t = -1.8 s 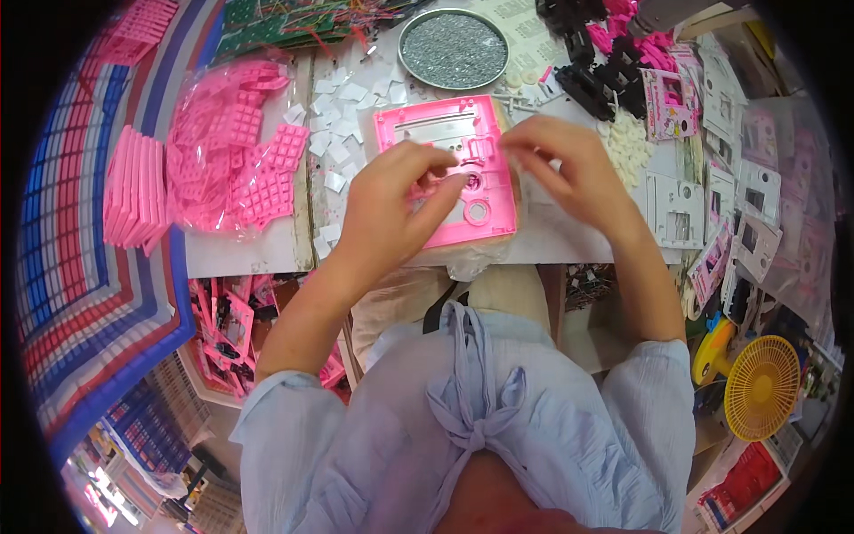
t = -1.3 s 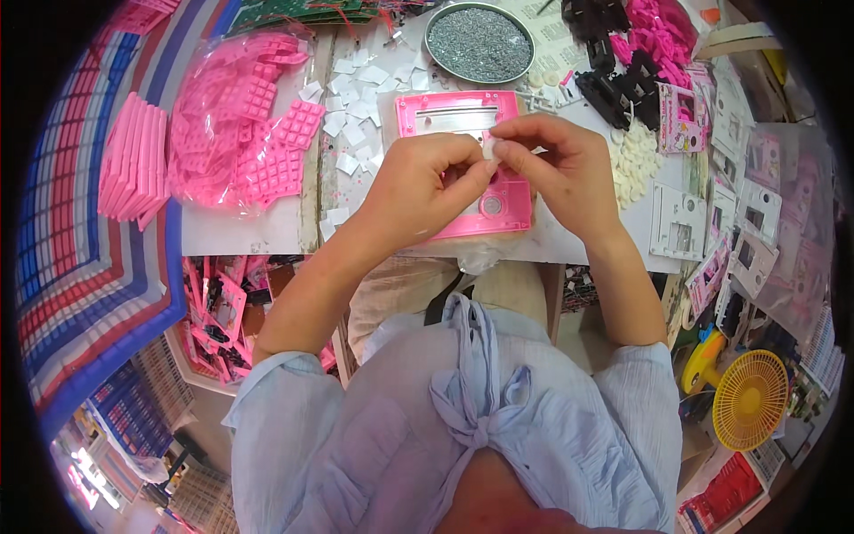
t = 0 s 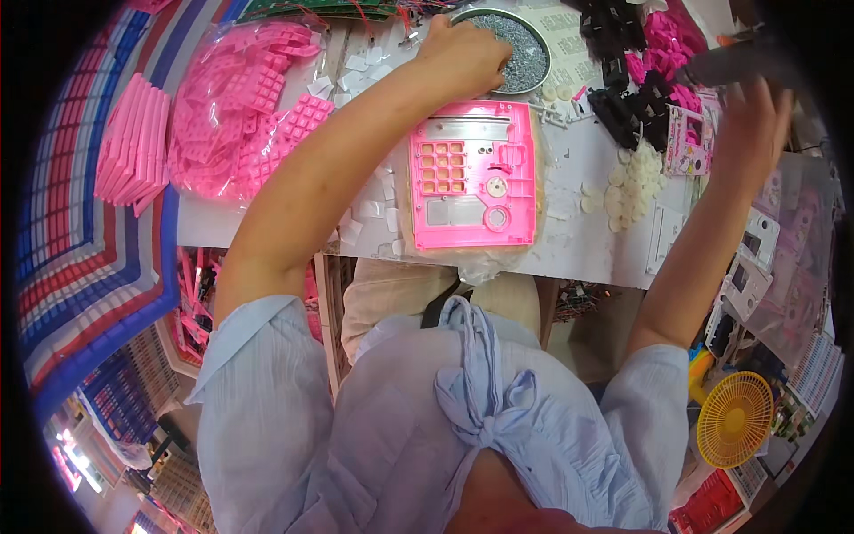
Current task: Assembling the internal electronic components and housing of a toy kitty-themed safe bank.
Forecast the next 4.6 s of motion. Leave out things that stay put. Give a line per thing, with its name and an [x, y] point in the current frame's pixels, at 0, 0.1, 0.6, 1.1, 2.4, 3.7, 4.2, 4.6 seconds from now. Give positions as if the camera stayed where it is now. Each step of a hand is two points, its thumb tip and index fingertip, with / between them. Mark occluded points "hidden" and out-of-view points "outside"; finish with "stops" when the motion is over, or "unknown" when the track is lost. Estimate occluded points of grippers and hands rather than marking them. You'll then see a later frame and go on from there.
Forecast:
gray electric screwdriver: [741, 63] [700, 40] [730, 189] [711, 228] [704, 104] hidden hidden hidden
pink button keypad: [307, 117] [307, 117] [307, 117] [307, 117] [323, 102] [319, 73] stops
left hand: [492, 68]/[492, 65] [500, 67]/[495, 64] [503, 170]/[511, 161] [501, 208]/[502, 197] [325, 108]/[312, 86] [410, 201]/[415, 187] [393, 182]/[399, 168] [352, 97]/[353, 82]
right hand: [732, 78]/[764, 80] [701, 43]/[709, 25] [689, 186]/[665, 107] [625, 220]/[618, 162] [644, 104]/[676, 65] [454, 143]/[452, 133] [454, 148]/[455, 123] [439, 267]/[427, 172]

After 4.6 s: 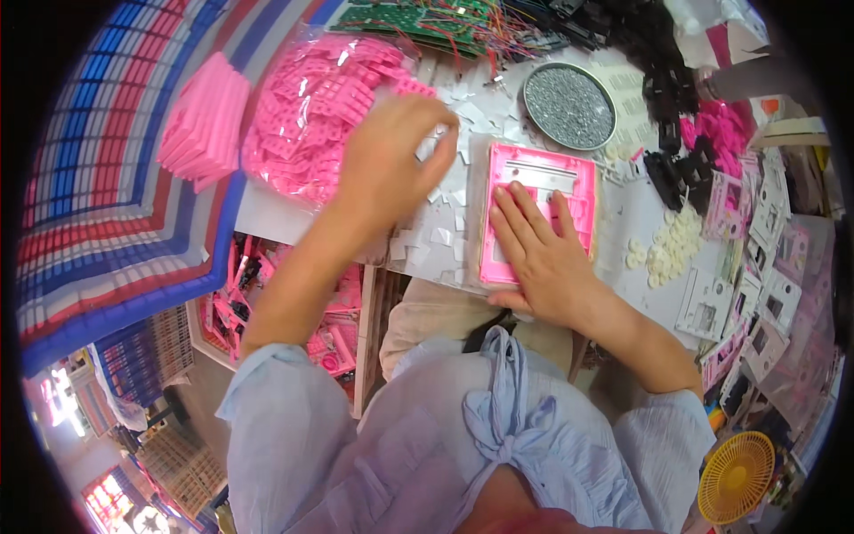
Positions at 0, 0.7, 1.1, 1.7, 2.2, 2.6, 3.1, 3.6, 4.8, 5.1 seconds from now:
brown-backed circuit board with wires: hidden hidden [455, 37] [457, 165] [463, 162] [462, 162] [393, 223] [405, 197] [529, 303] [535, 257]
green circuit board with wires: hidden hidden hidden [484, 55] [484, 55] [484, 55] [484, 55] [463, 80] [497, 97] [497, 97]
left hand: [445, 128]/[449, 114] [418, 13]/[401, 9] [443, 44]/[447, 41] [437, 191]/[451, 162] [446, 169]/[459, 143] [440, 167]/[468, 139] [384, 218]/[410, 206] [393, 195]/[408, 183] [507, 322]/[525, 305] [500, 314]/[515, 284]
right hand: [493, 300]/[498, 209] [498, 297]/[498, 207] [547, 233]/[538, 169] [499, 145]/[482, 132] [566, 150]/[536, 126] [513, 172]/[486, 189] [686, 292]/[666, 283] [465, 130]/[446, 114] [539, 337]/[523, 288] [541, 266]/[530, 224]

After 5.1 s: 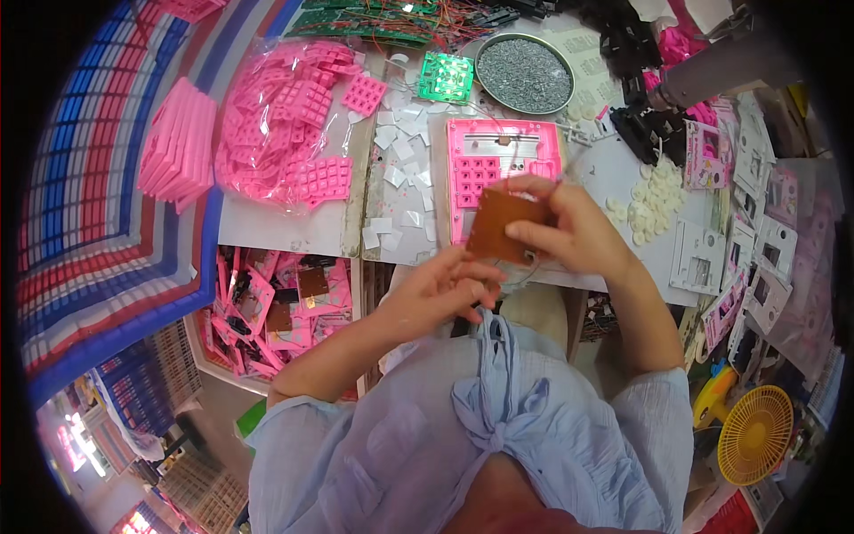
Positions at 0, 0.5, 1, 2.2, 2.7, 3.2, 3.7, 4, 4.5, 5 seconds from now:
gray electric screwdriver: [721, 69] [721, 69] [721, 69] [672, 24] [679, 46] [722, 195] [660, 123] [637, 112] [613, 113] [696, 145]
brown-backed circuit board with wires: [508, 227] [494, 188] [490, 179] stops
left hand: [480, 288]/[492, 257] [428, 266]/[425, 233] [460, 230]/[457, 196] [529, 82]/[523, 72] [543, 59]/[535, 55] [523, 215]/[523, 206] [516, 67]/[505, 64] [524, 55]/[515, 57] [515, 43]/[511, 46] [480, 200]/[482, 191]
right hand: [514, 234]/[498, 194] [496, 191]/[489, 156] [494, 180]/[497, 144] outside [636, 40]/[622, 10] [622, 189]/[628, 133] [558, 128]/[560, 94] [528, 117]/[534, 88] [504, 128]/[513, 112] [577, 144]/[569, 80]

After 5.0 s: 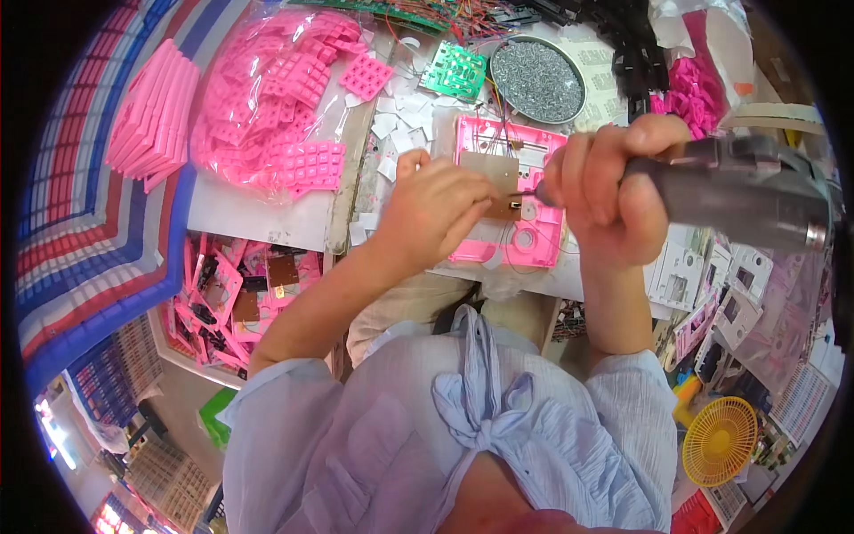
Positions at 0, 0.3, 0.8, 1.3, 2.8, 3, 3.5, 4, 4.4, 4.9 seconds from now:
gray electric screwdriver: [714, 194] [707, 226] [645, 192] [613, 201] [633, 88] [656, 82] [742, 75] stops
left hand: [481, 206]/[485, 197] [486, 226]/[492, 215] [465, 223]/[470, 210] [462, 237]/[462, 226] [493, 266]/[495, 256] [497, 264]/[499, 254] [466, 202]/[467, 201] [476, 210]/[470, 200] stops
right hand: [629, 186]/[627, 117] [623, 228]/[623, 157] [536, 190]/[549, 156] [485, 201]/[503, 187] [505, 115]/[513, 78] [535, 123]/[552, 67] [499, 211]/[498, 199] [495, 207]/[495, 202] [501, 211]/[501, 204] [502, 210]/[501, 201]

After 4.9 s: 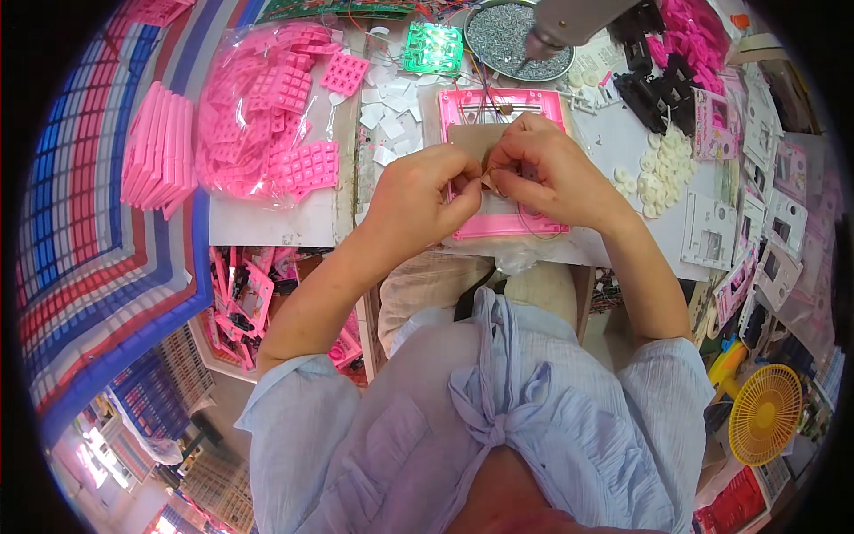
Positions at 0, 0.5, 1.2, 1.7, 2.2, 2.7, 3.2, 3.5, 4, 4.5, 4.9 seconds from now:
left hand: [474, 187]/[471, 175] [469, 188]/[469, 177] [477, 191]/[476, 180] [474, 190]/[472, 179] [485, 190]/[488, 187] [498, 196]/[494, 192] [479, 185]/[481, 186] [477, 190]/[482, 170] [480, 204]/[496, 187] [405, 122]/[396, 95] [427, 232]/[422, 232]
right hand: [502, 179]/[501, 170] [504, 180]/[505, 173] [502, 180]/[504, 173] [502, 180]/[500, 169] [505, 203]/[506, 181] [516, 195]/[514, 181] [496, 220]/[497, 204] [501, 218]/[499, 202] [501, 232]/[494, 216] [495, 236]/[487, 214] [487, 233]/[479, 197]

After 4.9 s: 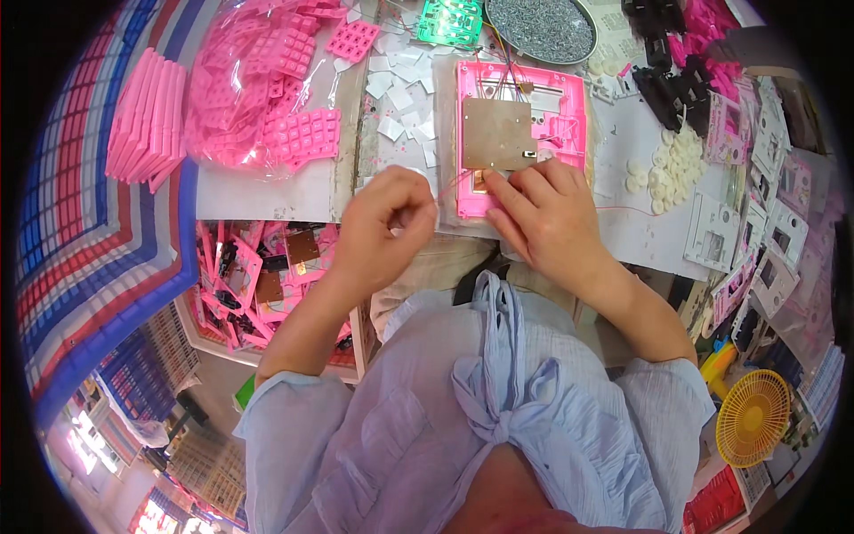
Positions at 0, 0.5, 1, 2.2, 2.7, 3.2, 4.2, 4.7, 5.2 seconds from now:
left hand: [432, 211]/[427, 210] [478, 148]/[474, 148] [507, 195]/[511, 184] [484, 213]/[502, 199] [503, 209]/[510, 204] [530, 206]/[534, 194] [515, 229]/[551, 212] [524, 232]/[559, 213] [522, 231]/[563, 211]
right hand: [495, 215]/[490, 177] [508, 224]/[497, 197] [573, 276]/[572, 250] [624, 129]/[627, 113] [652, 124]/[662, 98] [560, 217]/[559, 191] [577, 219]/[578, 206] [579, 178]/[571, 158] [538, 42]/[545, 38]

